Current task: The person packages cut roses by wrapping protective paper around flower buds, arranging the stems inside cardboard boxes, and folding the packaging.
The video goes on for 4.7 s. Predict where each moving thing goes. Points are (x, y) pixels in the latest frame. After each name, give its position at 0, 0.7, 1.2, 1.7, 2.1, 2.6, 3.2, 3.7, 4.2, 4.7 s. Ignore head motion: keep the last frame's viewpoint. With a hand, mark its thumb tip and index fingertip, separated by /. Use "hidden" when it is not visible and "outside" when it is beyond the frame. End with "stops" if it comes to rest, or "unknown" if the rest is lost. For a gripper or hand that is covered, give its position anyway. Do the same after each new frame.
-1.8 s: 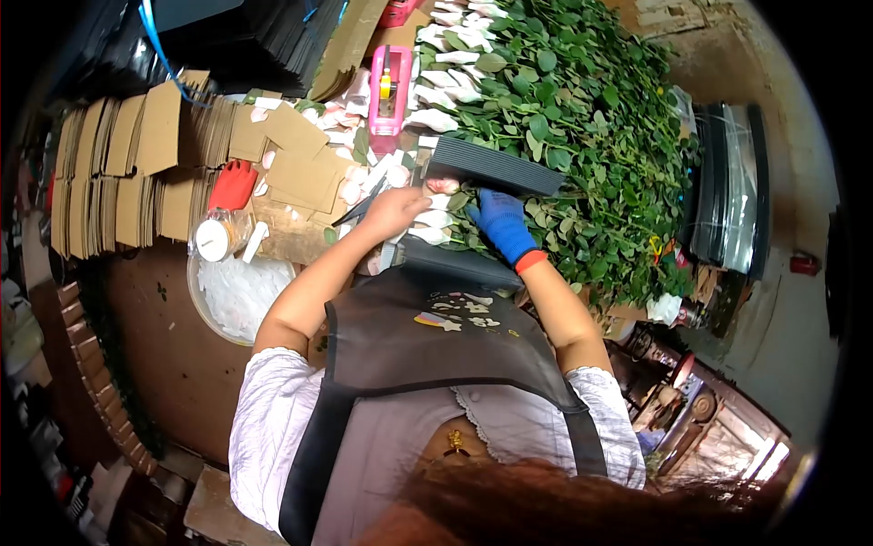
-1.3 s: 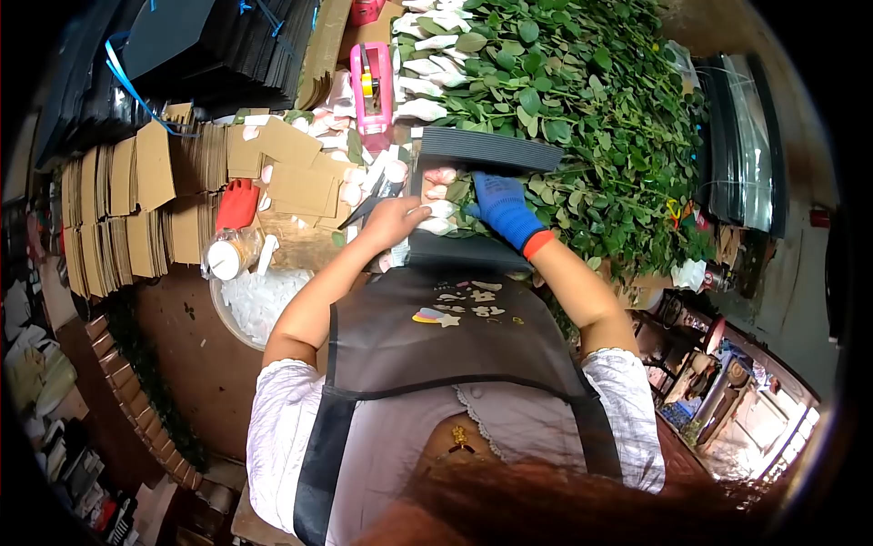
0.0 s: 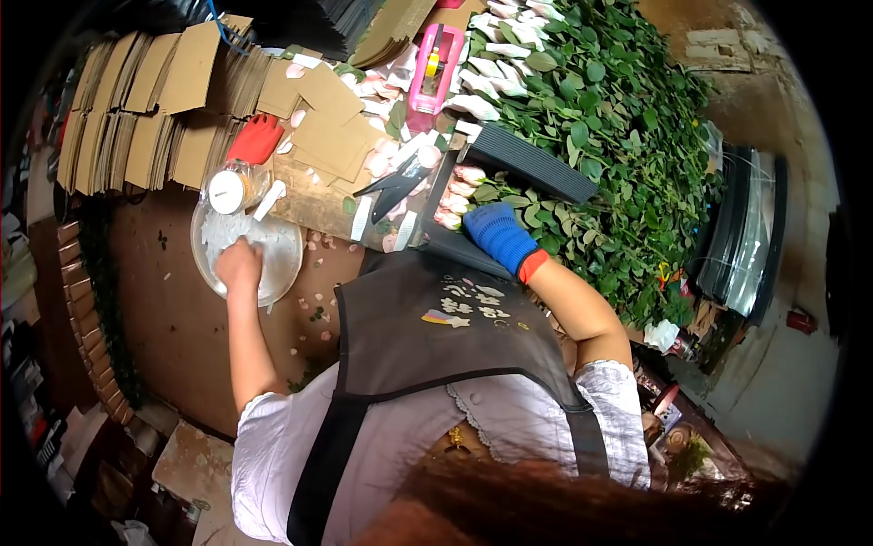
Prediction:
black corrugated wrapping sheet: outside outside outside outside outside outside outside outside outside (574, 135)
left hand: (258, 246)/(247, 250) (453, 217)/(449, 171) (458, 211)/(452, 176) (466, 198)/(452, 181) (465, 198)/(446, 156) (472, 188)/(451, 167) (466, 189)/(451, 174) (416, 123)/(401, 103) (481, 109)/(515, 102) (452, 182)/(433, 194)
right hand: (475, 224)/(477, 226) (470, 212)/(474, 204) (473, 197)/(483, 192) (477, 205)/(483, 193) (479, 187)/(484, 180) (481, 202)/(486, 191) (476, 178)/(479, 178) (489, 204)/(492, 175) (520, 199)/(501, 164) (539, 235)/(551, 238)

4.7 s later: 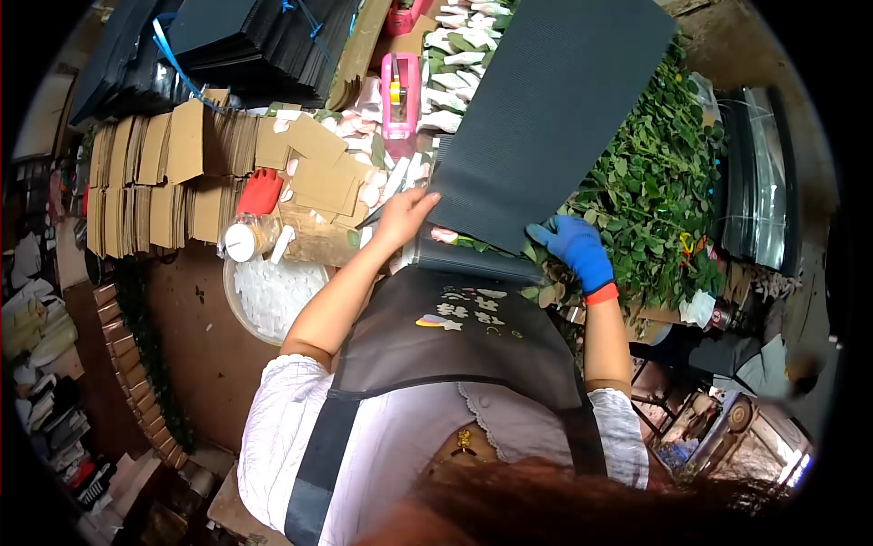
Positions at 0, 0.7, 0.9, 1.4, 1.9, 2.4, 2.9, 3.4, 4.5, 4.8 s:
black corrugated wrapping sheet: (546, 123) (505, 142) (505, 133) (508, 123) (505, 124) (502, 134) (494, 130) (491, 156) (493, 131) (493, 133)
small brown cardboard piece: (323, 187) (323, 187) (323, 187) (323, 187) (377, 215) (461, 209) (467, 206) (469, 226) (468, 209) (472, 202)
leafy rose with white-wrapped bud: hidden hidden hidden hidden hidden hidden hidden (578, 159) (550, 241) (527, 244)
left hand: (437, 198)/(423, 213) (469, 229)/(487, 193) (469, 237)/(474, 200) (472, 219)/(487, 192) (468, 222)/(483, 191) (428, 217)/(437, 187) (461, 220)/(459, 213) (458, 221)/(459, 210) (458, 244)/(463, 194) (455, 243)/(458, 226)
right hand: (533, 231)/(548, 231) (482, 248)/(475, 238) (468, 184)/(467, 159) (344, 206)/(331, 172) (413, 218)/(412, 205) (473, 226)/(485, 237) (573, 173)/(579, 146) (585, 157)/(580, 140) (578, 258)/(575, 245) (591, 239)/(588, 225)

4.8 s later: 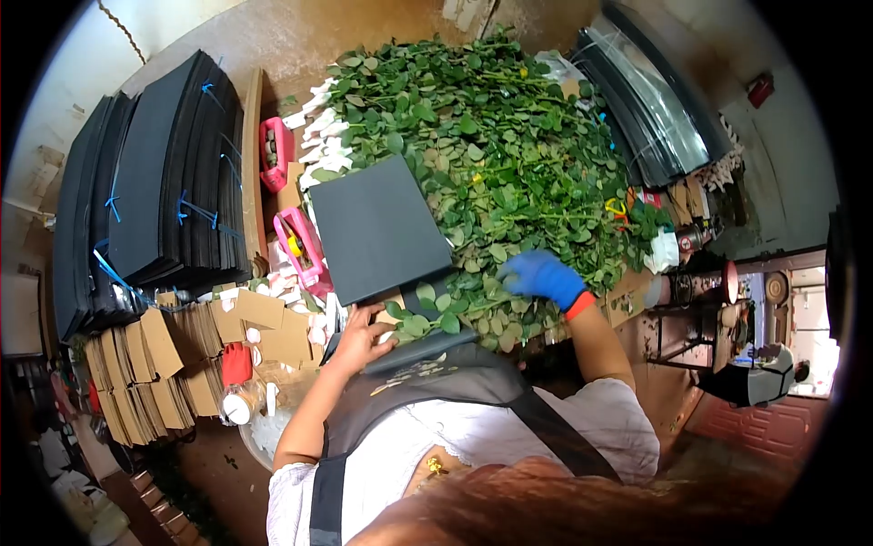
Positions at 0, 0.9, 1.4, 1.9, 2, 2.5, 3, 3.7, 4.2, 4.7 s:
black corrugated wrapping sheet: (382, 239) (379, 237) (382, 257) (382, 262) (383, 260) (392, 270) (392, 266) (390, 263) (384, 258) (395, 267)
bunch of leafy roses: hidden (438, 74) (427, 176) (414, 181) (414, 181) hidden hidden hidden hidden hidden
bunch of leafy roses: hidden hidden hidden (413, 101) (414, 99) (426, 175) (418, 174) (418, 174) hidden hidden
leafy rose with white-wrapped bud: hidden hidden hidden hidden hidden hidden hidden (489, 291) (476, 304) (460, 311)
leafy rose with white-wrapped bud: hidden hidden hidden hidden hidden hidden hidden hidden (422, 143) (449, 194)
left hand: (394, 345)/(390, 330) (395, 343)/(389, 328) (395, 343)/(389, 327) (378, 341)/(388, 325) (380, 340)/(389, 326) (394, 339)/(389, 330) (393, 341)/(390, 330) (395, 344)/(389, 310) (386, 332)/(390, 319) (391, 328)/(389, 319)
right hand: (502, 279)/(496, 268) (476, 86)/(470, 72) (455, 145)/(442, 133) (435, 100)/(424, 90) (440, 93)/(429, 87) (448, 182)/(435, 159) (443, 154)/(434, 138) (516, 277)/(505, 277) (460, 133)/(453, 129) (511, 182)/(483, 172)

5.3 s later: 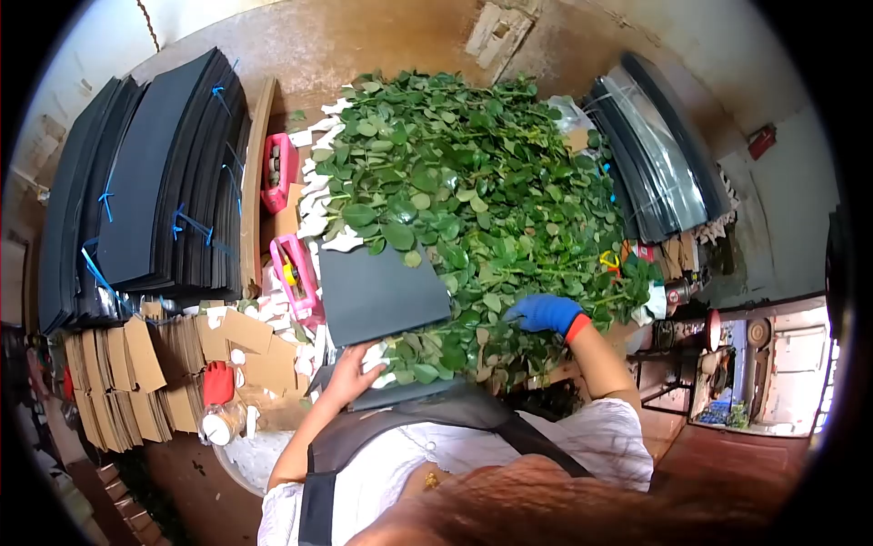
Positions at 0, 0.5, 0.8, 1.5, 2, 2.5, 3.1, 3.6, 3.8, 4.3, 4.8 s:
black corrugated wrapping sheet: (383, 295) (383, 299) (384, 300) (384, 299) (386, 302) (400, 302) (399, 305) (377, 289) (383, 285) (374, 292) (388, 288)
leafy rose with white-wrapped bud: (477, 334) (437, 353) (437, 353) (437, 353) hidden hidden hidden hidden hidden hidden hidden
leafy rose with white-wrapped bud: hidden (438, 153) (441, 154) (485, 315) (454, 341) (454, 341) (454, 341) hidden hidden hidden hidden
leafy rose with white-wrapped bud: hidden hidden hidden hidden (415, 160) (393, 207) (400, 252) (449, 329) (430, 338) (417, 325) (417, 323)
left hand: (382, 368)/(375, 342) (376, 357)/(377, 341) (380, 359)/(379, 349) (381, 354)/(374, 341) (381, 357)/(375, 345) (376, 343)/(375, 334) (378, 342)/(374, 338) (379, 342)/(370, 330) (380, 344)/(371, 332) (362, 340)/(363, 329) (357, 340)/(351, 341)
right hand: (519, 321)/(506, 317) (459, 144)/(456, 138) (545, 173)/(529, 154) (547, 309)/(539, 302) (434, 157)/(430, 152) (420, 188)/(391, 176) (425, 248)/(392, 237) (497, 335)/(486, 305) (415, 364)/(412, 342) (393, 329)/(396, 306) (397, 333)/(399, 311)

